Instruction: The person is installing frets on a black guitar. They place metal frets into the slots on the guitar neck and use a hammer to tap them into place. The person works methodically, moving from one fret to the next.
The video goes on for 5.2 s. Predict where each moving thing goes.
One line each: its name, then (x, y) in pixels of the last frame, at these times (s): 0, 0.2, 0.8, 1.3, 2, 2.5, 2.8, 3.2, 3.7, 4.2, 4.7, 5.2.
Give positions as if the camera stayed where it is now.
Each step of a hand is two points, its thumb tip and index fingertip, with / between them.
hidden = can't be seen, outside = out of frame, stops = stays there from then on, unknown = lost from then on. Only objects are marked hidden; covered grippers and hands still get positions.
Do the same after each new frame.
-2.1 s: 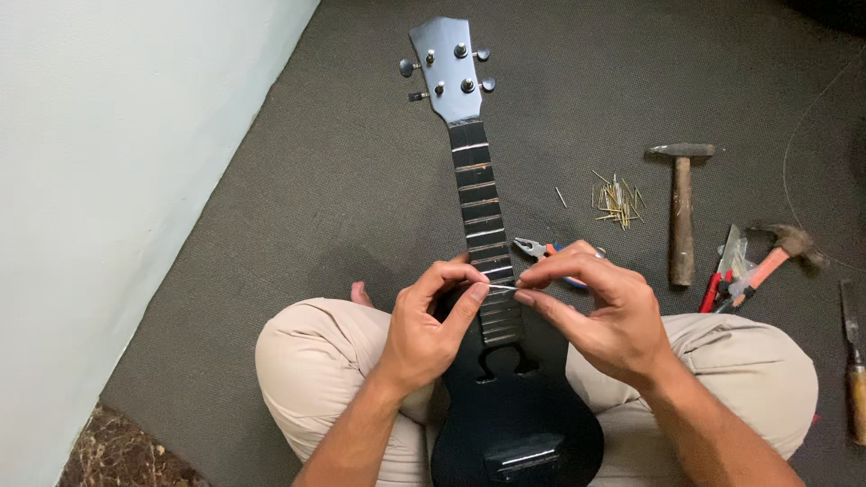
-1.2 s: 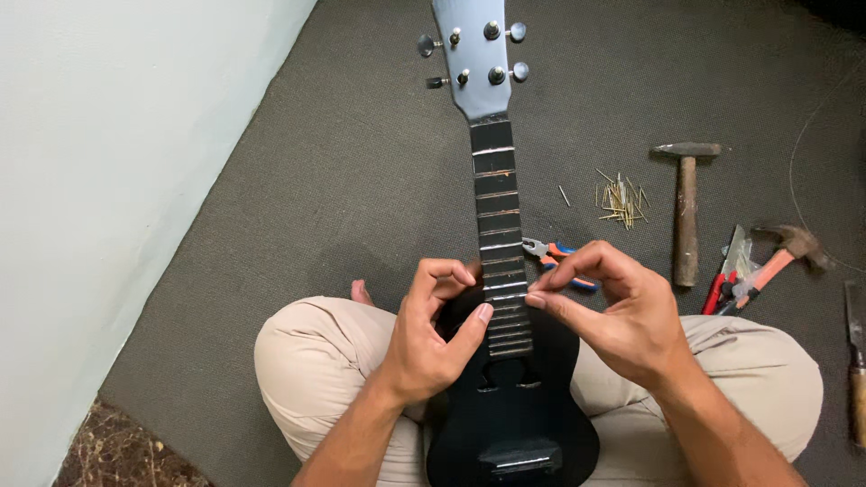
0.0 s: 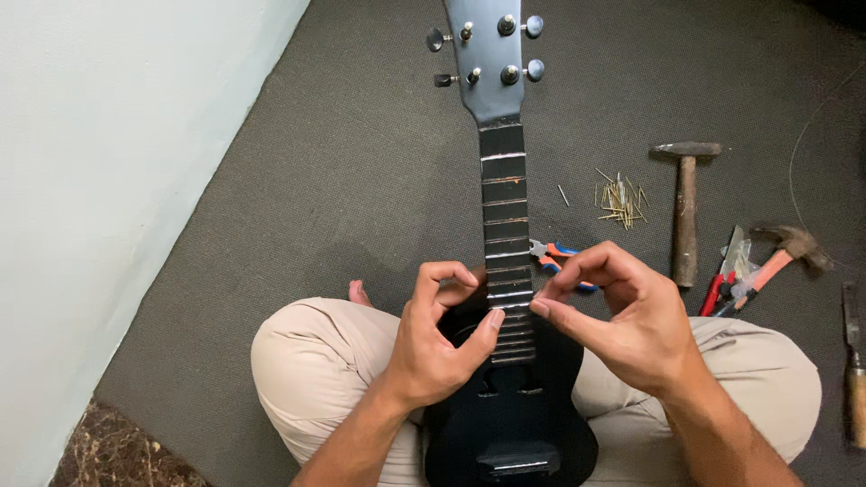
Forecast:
right hand: (539, 306)/(561, 288) (541, 306)/(562, 289) (541, 310)/(576, 289) (542, 310)/(578, 292) (540, 312)/(573, 294) (540, 312)/(573, 298) (538, 311)/(572, 299) (542, 314)/(565, 291) (538, 313)/(561, 297) (534, 314)/(560, 296) (544, 315)/(548, 309) (539, 315)/(549, 319)

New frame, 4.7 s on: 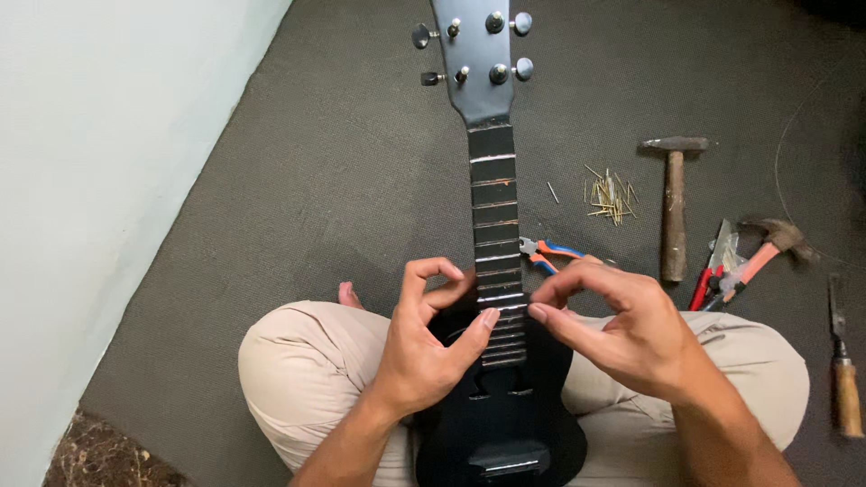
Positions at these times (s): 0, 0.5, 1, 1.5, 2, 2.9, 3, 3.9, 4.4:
right hand: (536, 315)/(540, 308) (531, 315)/(542, 318) (531, 315)/(542, 319) (530, 314)/(540, 317) (527, 319)/(529, 307) (524, 314)/(535, 314) (527, 314)/(534, 314) (530, 324)/(537, 326) (530, 323)/(536, 328)

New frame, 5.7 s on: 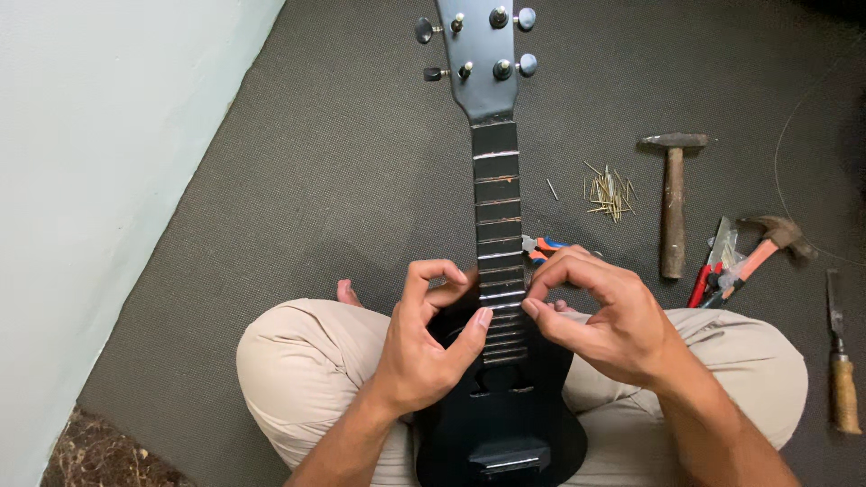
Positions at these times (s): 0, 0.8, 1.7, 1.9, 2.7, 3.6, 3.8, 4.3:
right hand: (529, 305)/(537, 309) (527, 308)/(536, 310) (526, 310)/(536, 312) (530, 310)/(540, 309) (526, 308)/(536, 311) (521, 309)/(534, 312) (523, 310)/(536, 313) (523, 320)/(522, 296)

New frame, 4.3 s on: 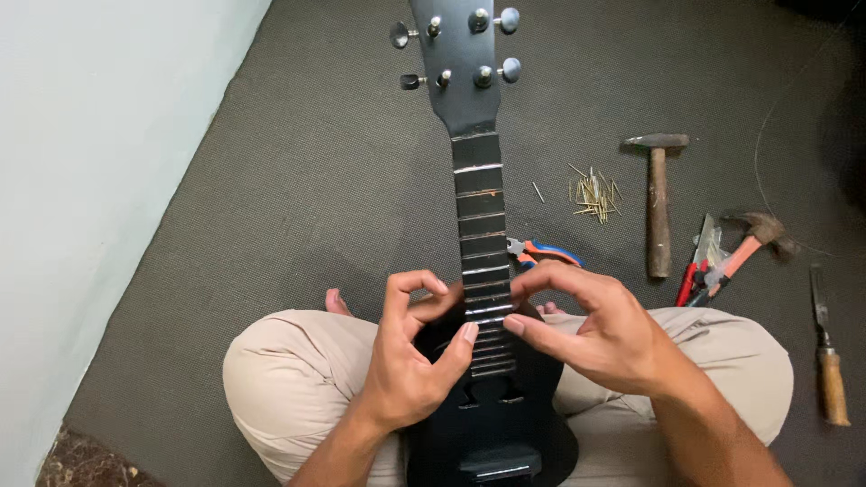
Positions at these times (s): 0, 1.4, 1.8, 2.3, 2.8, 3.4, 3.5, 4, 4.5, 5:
right hand: (512, 324)/(510, 301) (515, 321)/(523, 324) (515, 321)/(520, 324) (514, 320)/(522, 320) (513, 314)/(525, 317) (511, 307)/(522, 312) (513, 305)/(521, 309) (513, 304)/(522, 309) (509, 303)/(520, 306) (503, 306)/(506, 288)

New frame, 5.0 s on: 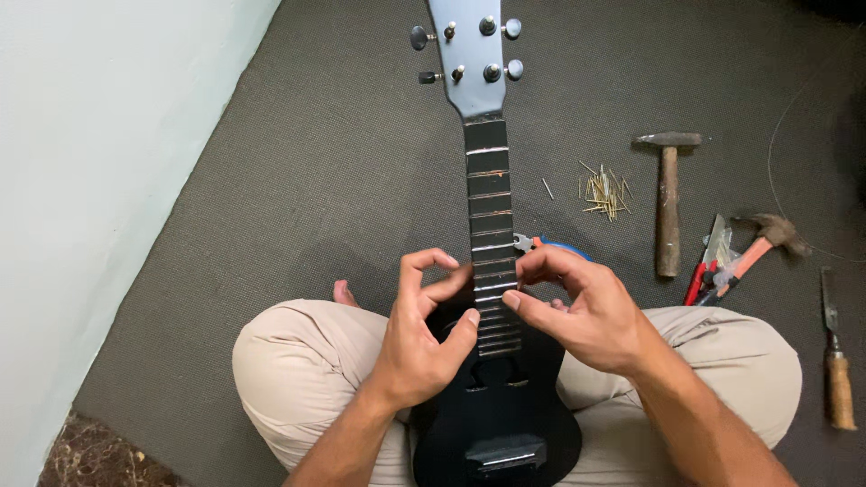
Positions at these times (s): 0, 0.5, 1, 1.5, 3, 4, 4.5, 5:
small black guitar: (498, 331) (497, 331) (496, 331) (495, 330) (480, 346) stops
thin silver metal fret: (495, 299) (494, 297) (492, 297) (493, 295) (478, 310) (484, 301) stops
wooden-handled cross-peen hammer: (668, 191) (668, 191) (668, 191) (668, 191) (669, 186) (576, 359) (579, 367) (572, 370)
left hand: (474, 310)/(452, 272) (482, 302)/(454, 273) (477, 305)/(452, 267) (498, 296)/(501, 253) (488, 306)/(488, 296) (478, 304)/(491, 272) stops
right hand: (511, 301)/(515, 283) (511, 300)/(517, 283) (503, 297)/(493, 274) (499, 292)/(492, 276) (651, 210)/(683, 205) (568, 391)/(595, 412) (563, 398)/(578, 396) (563, 399)/(571, 384)

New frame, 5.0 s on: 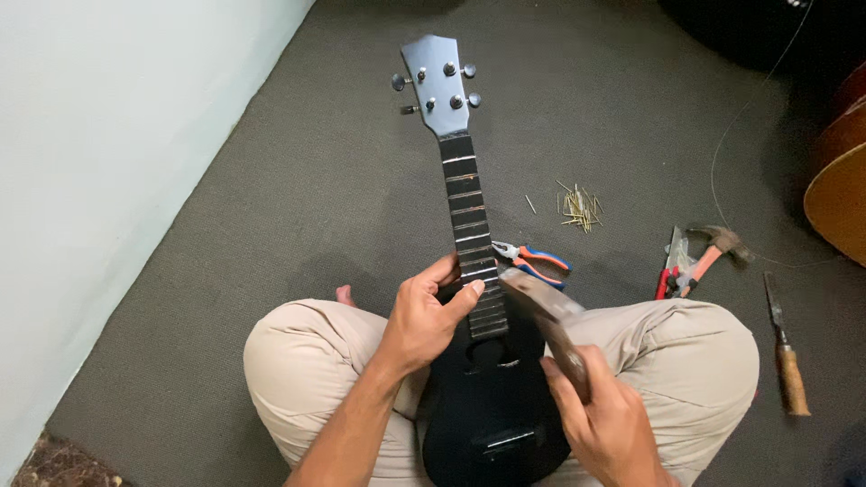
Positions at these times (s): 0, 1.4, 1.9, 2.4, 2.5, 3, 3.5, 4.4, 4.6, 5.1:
wooden-handled cross-peen hammer: (560, 344) (534, 341) (529, 348) (530, 351) (525, 345) (523, 346) (607, 328) (534, 349) (537, 352) (546, 344)
left hand: (479, 284)/(489, 261) (473, 299)/(481, 248) (473, 306)/(481, 252) (475, 308)/(482, 248) (472, 306)/(481, 254) (477, 310)/(485, 253) (472, 294)/(479, 255) (467, 290)/(478, 246) (466, 291)/(475, 247) (466, 279)/(476, 257)
right hand: (553, 373)/(560, 361) (531, 377)/(552, 384) (527, 381)/(541, 374) (536, 383)/(546, 361) (528, 383)/(538, 370) (534, 385)/(544, 363) (593, 357)/(618, 394) (535, 383)/(543, 364) (538, 383)/(552, 370) (540, 375)/(552, 368)

